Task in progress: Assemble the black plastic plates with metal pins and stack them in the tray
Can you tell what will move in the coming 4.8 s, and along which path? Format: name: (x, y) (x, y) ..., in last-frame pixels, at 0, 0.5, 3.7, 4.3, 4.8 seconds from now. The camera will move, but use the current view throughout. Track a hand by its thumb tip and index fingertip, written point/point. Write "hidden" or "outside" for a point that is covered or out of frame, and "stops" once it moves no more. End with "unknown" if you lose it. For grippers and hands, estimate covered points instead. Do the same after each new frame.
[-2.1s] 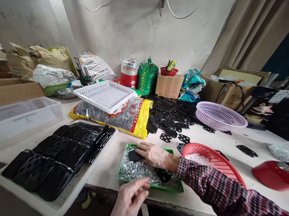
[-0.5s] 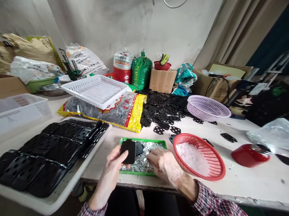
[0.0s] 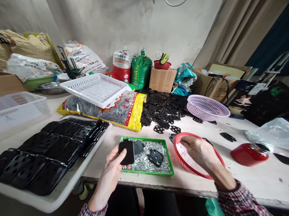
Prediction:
smooth black plastic plate: (131, 154) (136, 157) (127, 161) (125, 158) (125, 158)
smooth black plastic plate: (138, 147) (138, 147) (138, 147) (138, 145) (134, 137)
right hand: (183, 142)/(180, 146) (182, 144)/(182, 147) (187, 148)/(183, 149) (182, 145)/(179, 145) (151, 143)/(150, 139)

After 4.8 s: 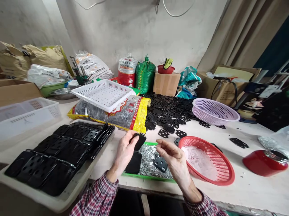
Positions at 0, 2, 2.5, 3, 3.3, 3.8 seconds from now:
smooth black plastic plate: (140, 141) (147, 187) (142, 173) (139, 163) (140, 163) (145, 167)
perforated black plastic plate: (160, 163) (160, 163) (157, 163) (155, 157) (145, 155) (145, 161)
left hand: (137, 136)/(139, 135) (144, 170)/(147, 167) unknown
right hand: (156, 147)/(155, 143) (155, 164)/(147, 164) (160, 166)/(157, 164) (161, 156)/(153, 150) (149, 169)/(139, 164) (154, 161)/(151, 153)

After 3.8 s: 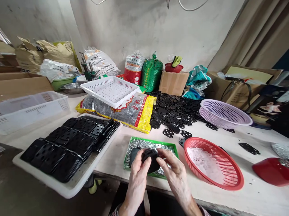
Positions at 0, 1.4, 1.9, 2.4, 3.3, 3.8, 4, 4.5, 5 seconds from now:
smooth black plastic plate: (150, 163) (142, 157) hidden hidden (152, 166) (153, 166) (155, 167) (154, 165) (157, 171)
perforated black plastic plate: (150, 158) (141, 153) hidden hidden (152, 162) (153, 162) (155, 163) (155, 163) (156, 165)
small metal pin: hidden hidden hidden hidden (160, 150) (161, 153) (158, 154) (159, 157) hidden
left hand: (149, 156)/(149, 149) (141, 152)/(140, 147) unknown
right hand: (159, 158)/(157, 151) (157, 162)/(156, 166) (157, 160)/(155, 163) (157, 161)/(155, 166) (161, 156)/(158, 151) (163, 154)/(159, 154) (161, 153)/(161, 154) (161, 157)/(160, 157) (159, 159)/(156, 148)

